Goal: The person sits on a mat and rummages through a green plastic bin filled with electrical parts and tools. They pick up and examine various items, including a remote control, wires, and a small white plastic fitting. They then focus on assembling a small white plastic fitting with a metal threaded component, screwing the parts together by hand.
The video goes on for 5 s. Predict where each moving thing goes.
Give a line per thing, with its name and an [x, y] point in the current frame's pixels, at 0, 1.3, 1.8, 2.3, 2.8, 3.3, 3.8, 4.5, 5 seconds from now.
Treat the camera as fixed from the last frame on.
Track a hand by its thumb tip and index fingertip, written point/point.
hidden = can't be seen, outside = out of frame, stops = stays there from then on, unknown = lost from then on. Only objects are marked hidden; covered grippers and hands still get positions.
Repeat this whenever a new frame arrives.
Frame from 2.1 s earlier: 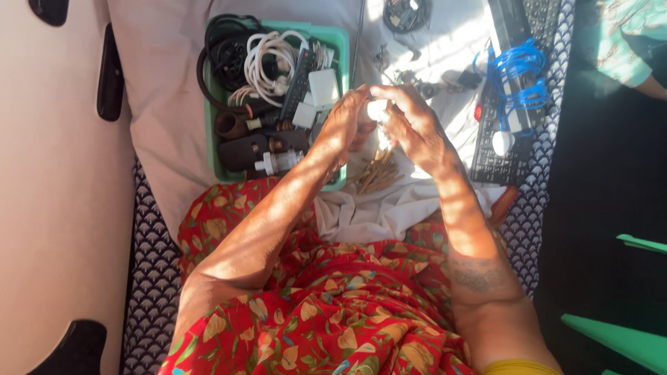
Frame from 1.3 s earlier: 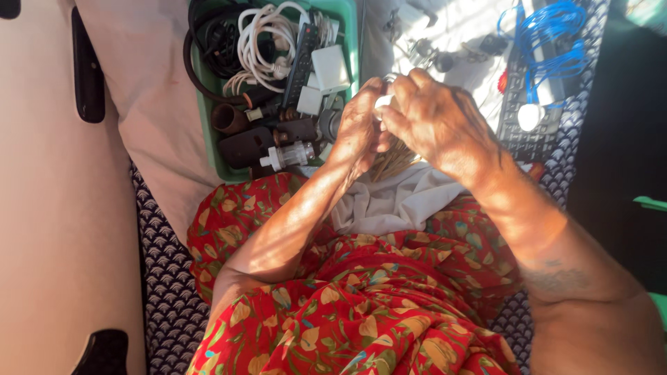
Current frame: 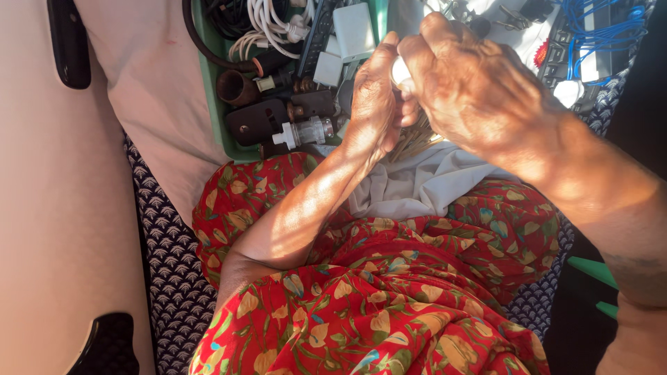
white plastic pipe fitting: [401, 73] [407, 90] [407, 71] [416, 77] [416, 75] [431, 53] [423, 70] [432, 73] [424, 67]
left hand: [386, 36]/[411, 66] [404, 52]/[426, 68] [385, 45]/[393, 52] [395, 40]/[417, 51] [393, 49]/[399, 43] [416, 40]/[429, 38] [411, 48]/[415, 62] [415, 53]/[411, 72] [412, 75]/[410, 60]
right hand: [411, 87]/[411, 48] [439, 105]/[421, 77] [409, 68]/[411, 69] [424, 98]/[421, 76] [427, 59]/[419, 75] [477, 28]/[442, 60] [428, 57]/[438, 55] [447, 47]/[446, 64] [429, 52]/[433, 62]

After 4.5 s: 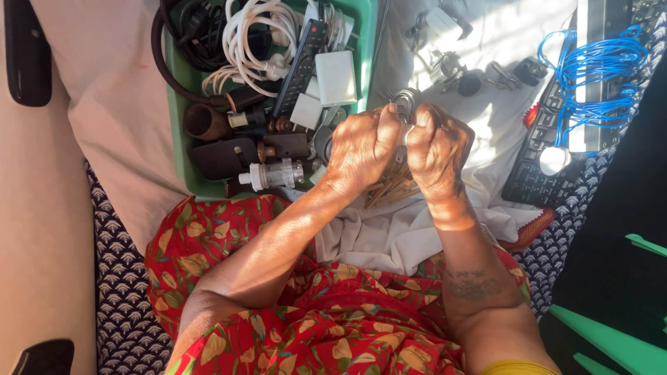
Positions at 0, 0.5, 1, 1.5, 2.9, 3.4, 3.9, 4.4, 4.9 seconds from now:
white plastic pipe fitting: [406, 133] [401, 125] [402, 134] [404, 143] [405, 140] [403, 137] [410, 147] [390, 138] hidden
left hand: [392, 114]/[389, 126] [389, 129]/[389, 115] [409, 138]/[394, 125] [395, 135]/[393, 126] [390, 107]/[390, 127] [386, 108]/[390, 123] [402, 133]/[398, 151] [387, 101]/[371, 113] [393, 122]/[381, 122]
right hand: [421, 115]/[420, 127] [404, 116]/[408, 122] [430, 117]/[420, 145] [418, 120]/[413, 130] [399, 145]/[412, 125] [397, 142]/[408, 122] [407, 139]/[417, 142] [390, 149]/[401, 124] [387, 143]/[394, 138]

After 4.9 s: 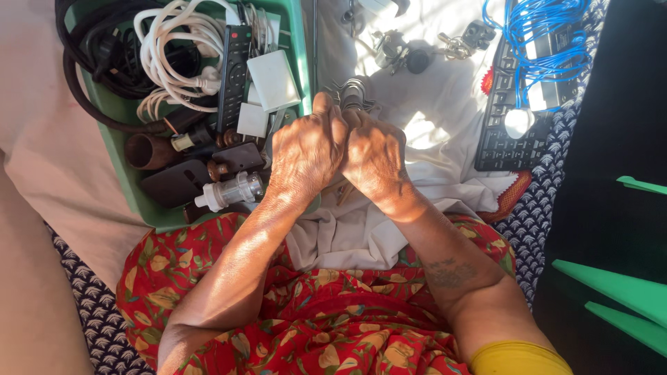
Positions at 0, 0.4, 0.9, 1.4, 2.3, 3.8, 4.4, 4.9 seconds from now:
white plastic pipe fitting: hidden hidden hidden hidden [364, 122] [211, 154] stops
chrome metal cylindrical fitting with plate: [392, 50] [392, 50] [392, 50] [392, 50] [392, 50] [390, 76] [338, 108] [351, 106]
left hand: [338, 109]/[327, 111] [342, 128]/[332, 113] [347, 139]/[340, 130] [339, 116]/[334, 106] [349, 105]/[345, 105] [322, 111]/[313, 102] [352, 118]/[347, 94] [335, 110]/[342, 103]
right hand: [338, 130]/[343, 125] [333, 144]/[339, 138] [328, 174]/[336, 154] [342, 151]/[343, 139] [351, 132]/[357, 113] [384, 84]/[391, 52] [358, 110]/[349, 90] [350, 126]/[350, 86]

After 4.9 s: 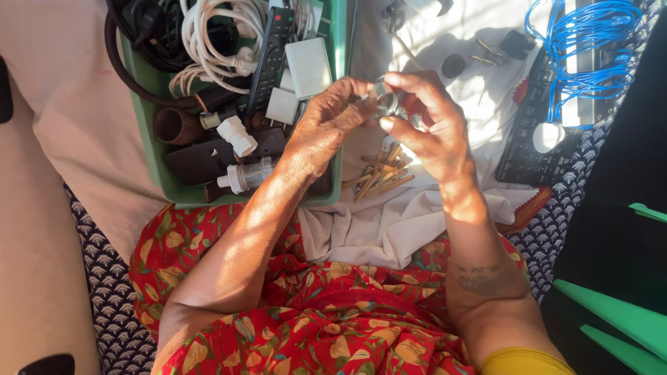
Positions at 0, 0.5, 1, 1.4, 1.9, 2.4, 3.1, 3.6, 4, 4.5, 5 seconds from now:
chrome metal cylindrical fitting with plate: [385, 100] [382, 101] [384, 103] [386, 112] [379, 111] [393, 103] [394, 117] [394, 117] [398, 125] [400, 130] [384, 116]
left hand: [371, 102]/[378, 96] [385, 119]/[380, 107] [379, 105]/[376, 104] [371, 115]/[382, 96] [355, 111]/[371, 81] [391, 123]/[388, 87] [394, 135]/[381, 102] [390, 117]/[392, 111] [394, 136]/[382, 123] [407, 146]/[390, 125] [369, 97]/[378, 116]
right hand: [384, 121]/[390, 80] [401, 100]/[386, 80] [389, 116]/[383, 85] [385, 127]/[383, 90] [387, 132]/[381, 91] [426, 104]/[416, 87] [421, 92]/[395, 114] [414, 111]/[407, 110] [408, 99]/[390, 104] [424, 102]/[408, 117] [398, 119]/[396, 82]

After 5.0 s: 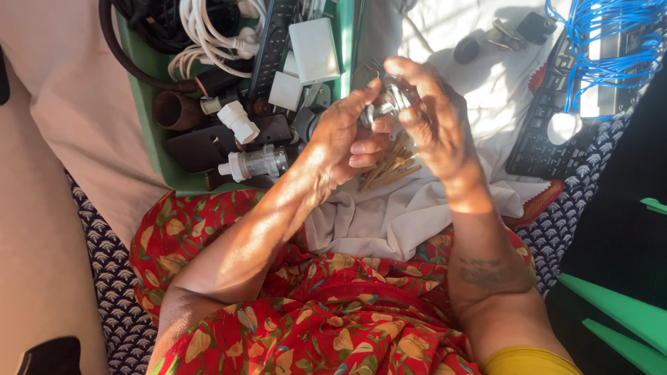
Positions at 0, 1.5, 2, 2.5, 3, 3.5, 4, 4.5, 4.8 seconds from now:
chrome metal cylindrical fitting with plate: [388, 104] [387, 101] [379, 106] [400, 87] [398, 88] [396, 85] [377, 92] [383, 85] [391, 88]
left hand: [372, 83]/[381, 104] [376, 84]/[366, 83] [358, 62]/[379, 78] [402, 114]/[398, 65] [401, 111]/[396, 67] [391, 100]/[377, 71] [362, 78]/[370, 105] [378, 81]/[374, 88] [381, 82]/[378, 95]
right hand: [402, 108]/[401, 66] [388, 123]/[387, 84] [397, 112]/[393, 82] [429, 89]/[404, 73] [426, 90]/[409, 72] [413, 108]/[406, 71] [397, 117]/[388, 105] [399, 131]/[396, 70] [423, 92]/[415, 78]

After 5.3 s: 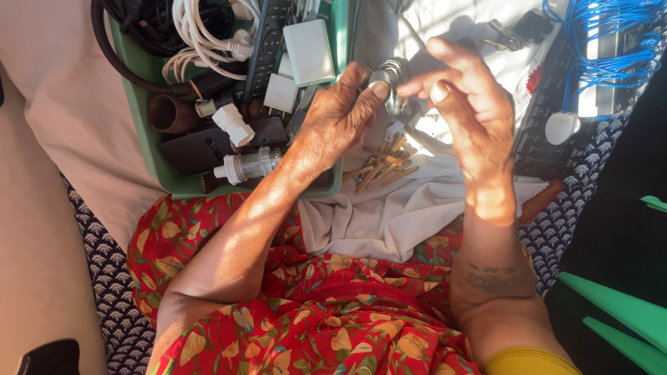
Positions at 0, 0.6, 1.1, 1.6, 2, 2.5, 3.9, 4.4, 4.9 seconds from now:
right hand: [431, 89]/[431, 52] [454, 82]/[444, 42] [440, 96]/[449, 36] [461, 94]/[429, 55] [474, 92]/[462, 34] [464, 91]/[463, 35] [421, 103]/[425, 98] [418, 104]/[439, 69] [423, 104]/[444, 61]

